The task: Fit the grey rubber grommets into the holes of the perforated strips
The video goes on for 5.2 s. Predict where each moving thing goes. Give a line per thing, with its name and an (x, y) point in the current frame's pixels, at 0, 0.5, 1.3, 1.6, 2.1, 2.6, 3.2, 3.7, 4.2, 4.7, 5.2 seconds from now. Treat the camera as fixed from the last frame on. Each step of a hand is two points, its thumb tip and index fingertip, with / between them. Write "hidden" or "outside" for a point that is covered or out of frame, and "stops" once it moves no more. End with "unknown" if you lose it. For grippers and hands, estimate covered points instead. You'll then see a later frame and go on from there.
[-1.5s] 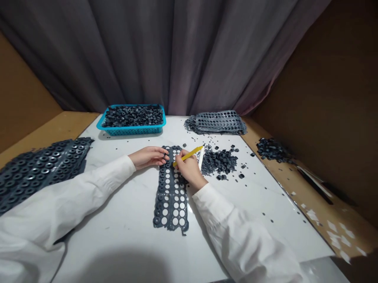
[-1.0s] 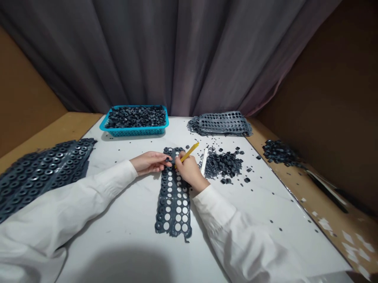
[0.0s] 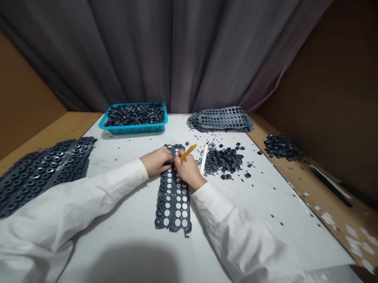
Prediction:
yellow pen-shaped tool: (186, 154) (188, 149) (184, 151) (189, 147) (191, 147) (186, 147) (189, 143) (186, 144) stops
left hand: (171, 166)/(172, 166) (163, 143)/(165, 142) (172, 158)/(174, 161) (164, 141)/(165, 143) (172, 157)/(174, 156) (171, 152)/(172, 155) (168, 149)/(174, 150) (171, 153)/(172, 154) (168, 140)/(168, 141) (171, 150)/(172, 150) (166, 127)/(166, 127)
right hand: (177, 156)/(176, 160) (178, 154)/(179, 157) (177, 153)/(176, 156) (178, 150)/(179, 154) (178, 148)/(179, 153) (178, 150)/(177, 153) (177, 145)/(179, 149) (177, 146)/(177, 150) (178, 145)/(179, 149) (177, 143)/(177, 147) (177, 143)/(176, 147)

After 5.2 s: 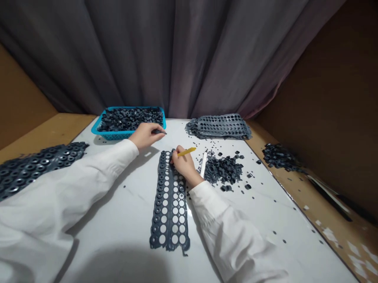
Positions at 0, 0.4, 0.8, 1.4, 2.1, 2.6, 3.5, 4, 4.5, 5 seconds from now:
yellow pen-shaped tool: (184, 153) (192, 148) (179, 159) (180, 157) (198, 146) (202, 140) (184, 221) stops
handful of grey rubber grommets: (157, 132) (158, 134) (161, 143) (161, 143) hidden hidden hidden hidden hidden hidden
left hand: (164, 135)/(163, 134) (162, 133)/(158, 137) (162, 140)/(164, 143) (161, 143)/(167, 144) (130, 107)/(133, 107) (122, 110)/(123, 106) (138, 155)/(139, 145) (153, 241)/(159, 238) (154, 242)/(158, 241) (156, 240)/(159, 238)
right hand: (174, 151)/(174, 155) (177, 143)/(177, 147) (165, 147)/(178, 149) (165, 148)/(179, 148) (188, 133)/(198, 138) (193, 130)/(186, 131) (165, 216)/(172, 235) (164, 220)/(171, 240) (164, 221)/(170, 239) (165, 218)/(171, 235)

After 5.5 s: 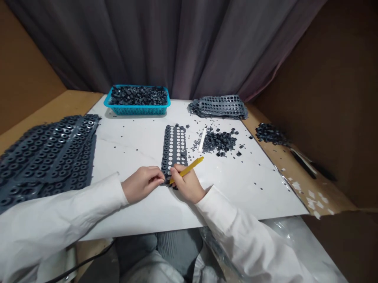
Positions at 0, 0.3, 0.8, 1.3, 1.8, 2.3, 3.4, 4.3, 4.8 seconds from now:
yellow pen-shaped tool: (187, 170) (190, 173) (189, 174) (189, 174) (193, 171) (190, 173) (189, 169) (190, 169) (194, 160)
left hand: (163, 179)/(162, 183) (162, 185)/(164, 185) (163, 187)/(169, 184) (164, 176)/(164, 180) (158, 175)/(160, 173) (167, 179)/(167, 184) (166, 175)/(169, 175) (162, 162)/(163, 166) (156, 166)/(165, 167)
right hand: (172, 169)/(178, 180) (172, 169)/(178, 181) (171, 172)/(179, 184) (171, 172)/(177, 184) (173, 167)/(177, 180) (172, 169)/(180, 180) (171, 164)/(180, 176) (173, 164)/(179, 175) (175, 156)/(178, 168)

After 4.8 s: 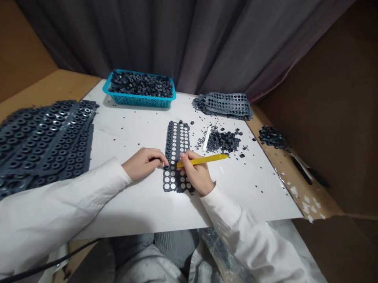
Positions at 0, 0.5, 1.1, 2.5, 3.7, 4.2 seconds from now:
yellow pen-shaped tool: (201, 160) (196, 162) (201, 159) (193, 153) (194, 145) (189, 147)
handful of grey rubber grommets: (154, 160) (155, 156) (156, 151) (163, 154) (162, 144) (159, 141)
left hand: (159, 163)/(168, 165) (168, 170)/(172, 167) (163, 153)/(164, 153) (168, 160)/(170, 156) (169, 148)/(171, 147) (169, 145)/(169, 147)
right hand: (181, 155)/(183, 168) (178, 157)/(182, 169) (182, 152)/(183, 165) (177, 147)/(180, 159) (178, 141)/(180, 152) (176, 144)/(179, 154)

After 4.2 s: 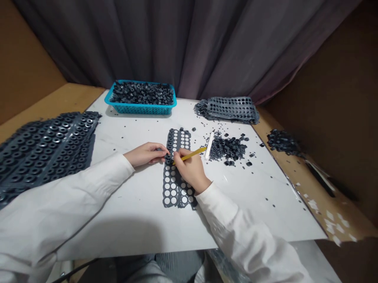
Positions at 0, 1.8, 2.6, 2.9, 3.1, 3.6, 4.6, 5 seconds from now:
yellow pen-shaped tool: (190, 156) (202, 156) (203, 154) (195, 156) (194, 155) (189, 148) (188, 147) (193, 141)
handful of grey rubber grommets: (158, 150) (119, 68) hidden hidden hidden hidden hidden hidden
left hand: (168, 154)/(169, 155) (126, 70)/(126, 70) unknown
right hand: (176, 153)/(179, 164) (185, 148)/(186, 160) (187, 145)/(188, 157) (181, 149)/(182, 159) (179, 149)/(181, 159) (176, 149)/(179, 158) (176, 145)/(180, 153) (178, 140)/(181, 149)

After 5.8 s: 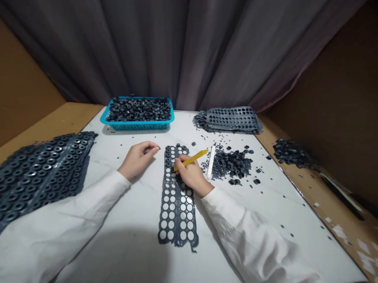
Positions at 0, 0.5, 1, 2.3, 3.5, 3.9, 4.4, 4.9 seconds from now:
yellow pen-shaped tool: (191, 160) (192, 158) (190, 159) (188, 151) (191, 150) (190, 148) (186, 149) (188, 146)
handful of grey rubber grommets: (164, 166) (160, 163) (154, 153) (155, 156) (152, 141) (163, 154) (155, 135) (166, 149)
left hand: (161, 152)/(161, 154) (165, 165)/(171, 163) (163, 152)/(163, 154) (163, 150)/(159, 154) (163, 143)/(161, 144) (169, 158)/(172, 155) (166, 140)/(166, 142) (169, 153)/(170, 152)
right hand: (176, 159)/(180, 168) (175, 155)/(178, 165) (175, 155)/(178, 164) (175, 150)/(178, 159) (177, 147)/(178, 156) (176, 146)/(177, 155) (174, 147)/(176, 155) (176, 143)/(177, 152)

